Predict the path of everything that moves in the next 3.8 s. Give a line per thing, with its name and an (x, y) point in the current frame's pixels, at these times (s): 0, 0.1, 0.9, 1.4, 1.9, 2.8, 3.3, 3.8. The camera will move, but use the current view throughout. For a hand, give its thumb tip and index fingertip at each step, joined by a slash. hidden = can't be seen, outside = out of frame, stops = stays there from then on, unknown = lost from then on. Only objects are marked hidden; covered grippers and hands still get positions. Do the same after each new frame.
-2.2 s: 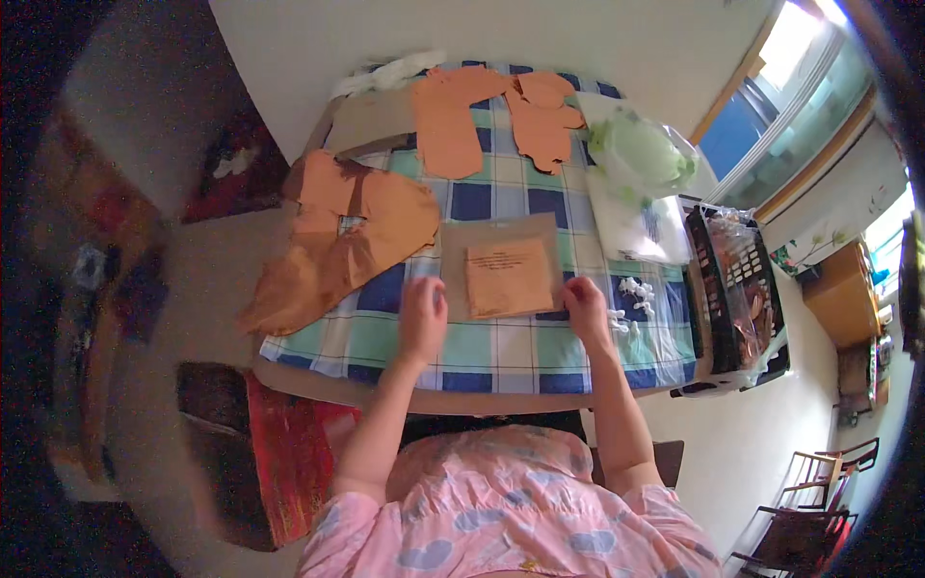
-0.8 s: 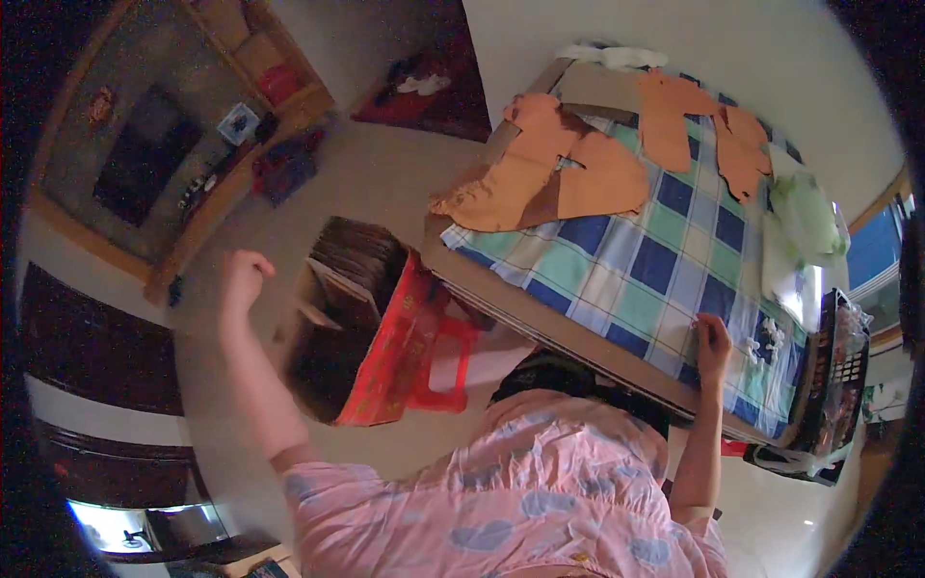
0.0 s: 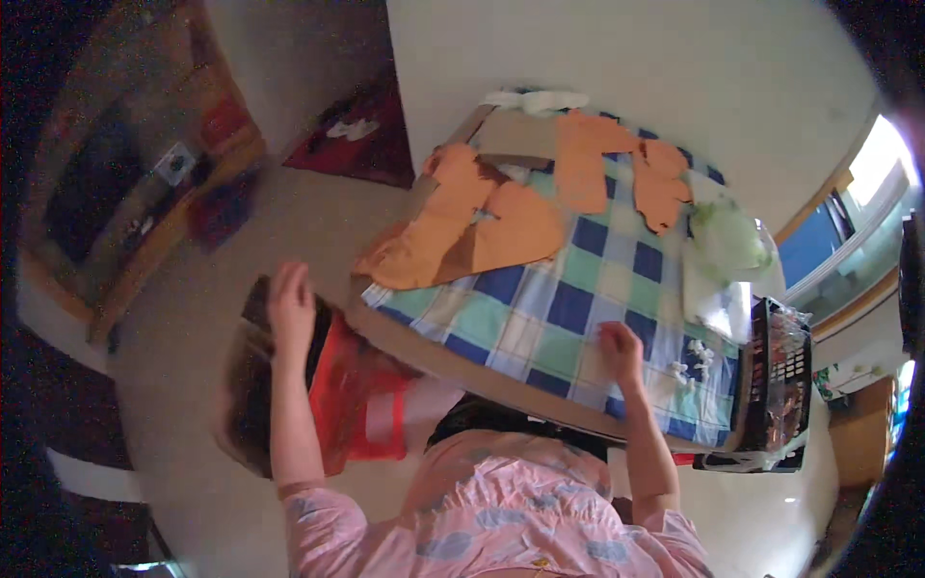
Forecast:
copper foil letter A balloon: (465, 228) (465, 228) (462, 227) (397, 211) (328, 217) (503, 203) (557, 293) (596, 295)
left hand: (302, 287)/(300, 264) (379, 276)/(382, 260) (519, 259)/(514, 256) (362, 198)/(369, 200) (275, 188)/(280, 187) (534, 245)/(530, 239) (551, 378)/(557, 369) (566, 371)/(576, 361)
right hand: (604, 335)/(601, 330) (591, 323)/(587, 318) (556, 286)/(553, 271) (526, 274)/(523, 254) (539, 277)/(538, 258) (556, 268)/(557, 254) (609, 271)/(605, 275) (675, 299)/(677, 298)

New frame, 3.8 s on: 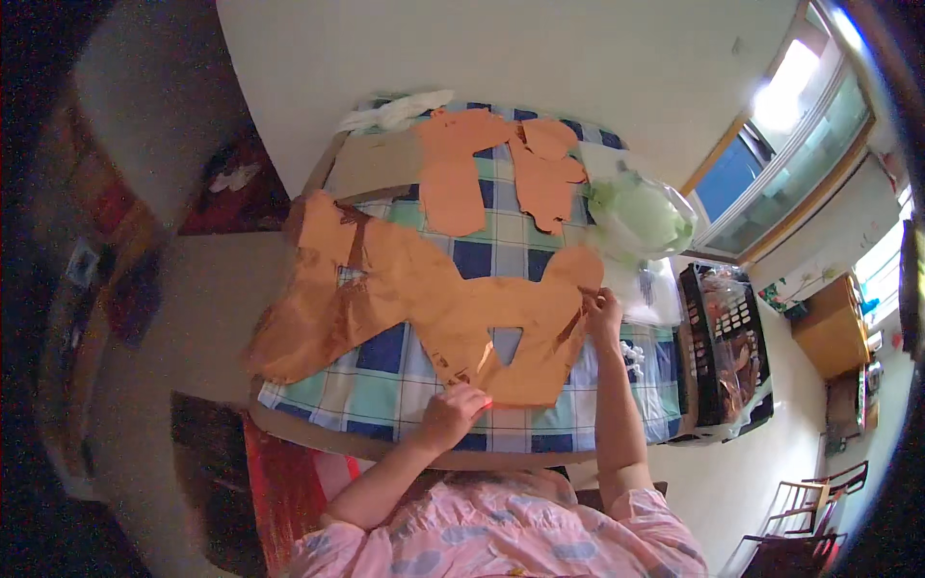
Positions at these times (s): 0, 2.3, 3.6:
copper foil letter A balloon: (494, 318) (428, 312) (428, 312)
copper foil letter E balloon: (545, 175) (525, 225) (500, 320)
left hand: (481, 412)/(488, 399) (479, 431)/(478, 422) (484, 392)/(491, 364)
right hand: (586, 294)/(589, 291) (529, 291)/(526, 279) (520, 354)/(524, 326)

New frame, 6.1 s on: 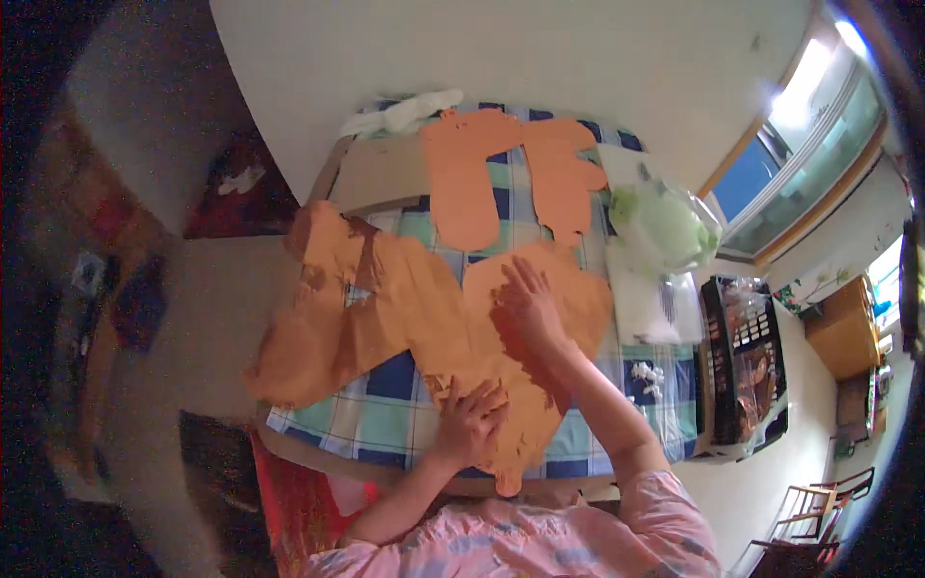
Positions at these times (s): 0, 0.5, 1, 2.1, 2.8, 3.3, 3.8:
left hand: (495, 423)/(501, 407) (495, 411)/(499, 395) (462, 240)/(465, 240) (453, 232)/(450, 227) (454, 239)/(451, 238) (457, 226)/(452, 222) (467, 231)/(463, 210)
right hand: (500, 303)/(503, 272) (470, 257)/(467, 236) (473, 259)/(471, 238) (470, 235)/(470, 227) (484, 213)/(487, 217) (469, 224)/(474, 222) (546, 132)/(540, 130)

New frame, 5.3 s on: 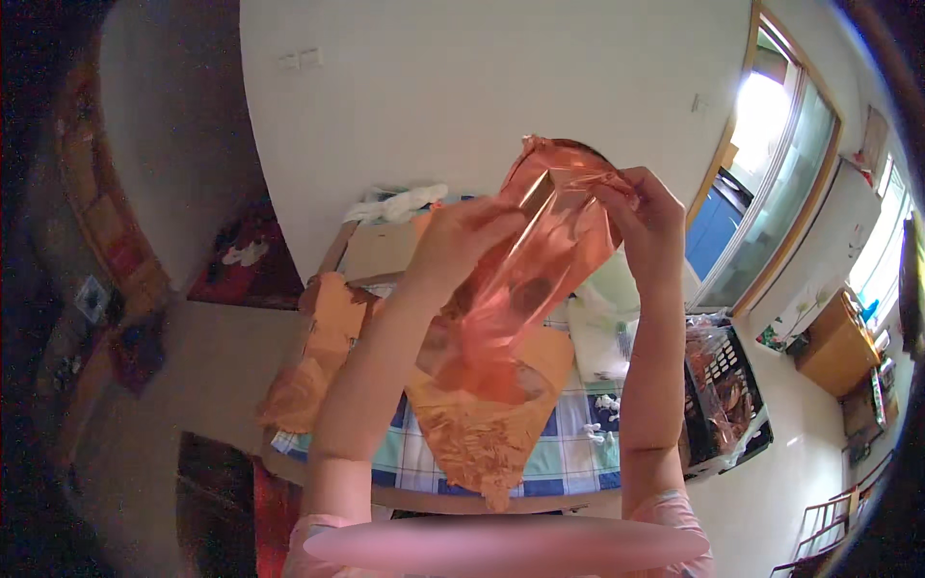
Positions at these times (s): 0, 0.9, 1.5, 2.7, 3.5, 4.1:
copper foil letter L balloon: (535, 253) (511, 262) (514, 259) (513, 272) (513, 343) (501, 382)
left hand: (518, 229)/(514, 221) (500, 205)/(496, 196) (502, 217)/(500, 215) (514, 224)/(511, 217) (516, 364)/(527, 348) (484, 457)/(497, 449)
right hand: (600, 189)/(602, 181) (530, 364)/(537, 351) (559, 222)/(551, 210) (560, 231)/(557, 216) (545, 304)/(548, 300) (539, 392)/(542, 370)

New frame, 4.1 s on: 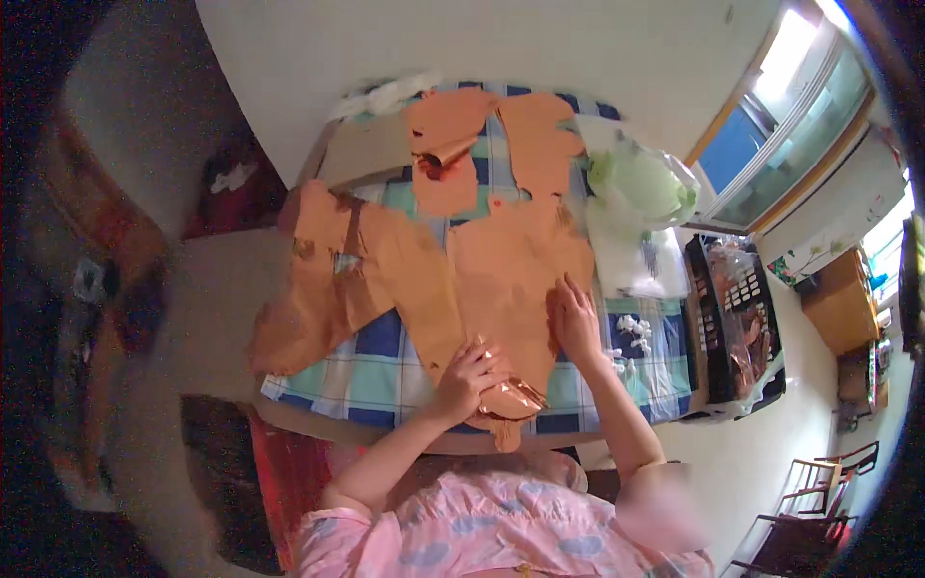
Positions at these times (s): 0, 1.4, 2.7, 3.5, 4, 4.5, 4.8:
left hand: (494, 383)/(508, 373) (501, 379)/(511, 350) (494, 357)/(497, 323) (438, 331)/(427, 299) (495, 348)/(499, 317) stops
right hand: (556, 306)/(559, 281) (554, 312)/(553, 292) (547, 326)/(546, 305) stops

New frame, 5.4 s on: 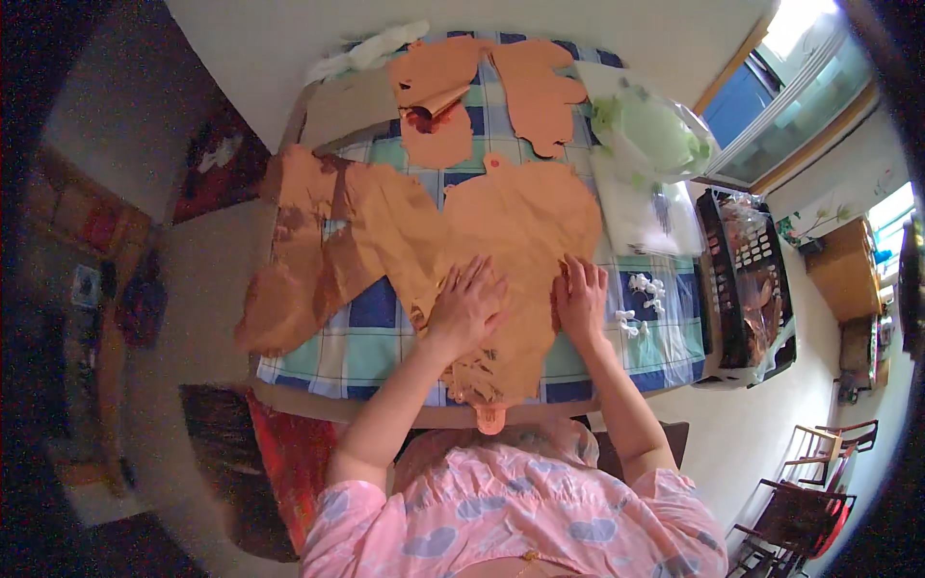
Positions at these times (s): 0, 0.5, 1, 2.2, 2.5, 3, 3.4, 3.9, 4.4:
left hand: (502, 310)/(503, 279) (504, 311)/(507, 277) (509, 315)/(512, 277) (516, 278)/(523, 250) (511, 280)/(518, 250) (518, 281)/(525, 250) stops
right hand: (562, 280)/(568, 259) (563, 281)/(572, 257) (556, 297)/(558, 267) (540, 295)/(537, 271) (566, 192)/(584, 176) (545, 159)/(542, 162) (559, 186)/(574, 186) (550, 227)/(550, 209) (529, 247)/(526, 215)

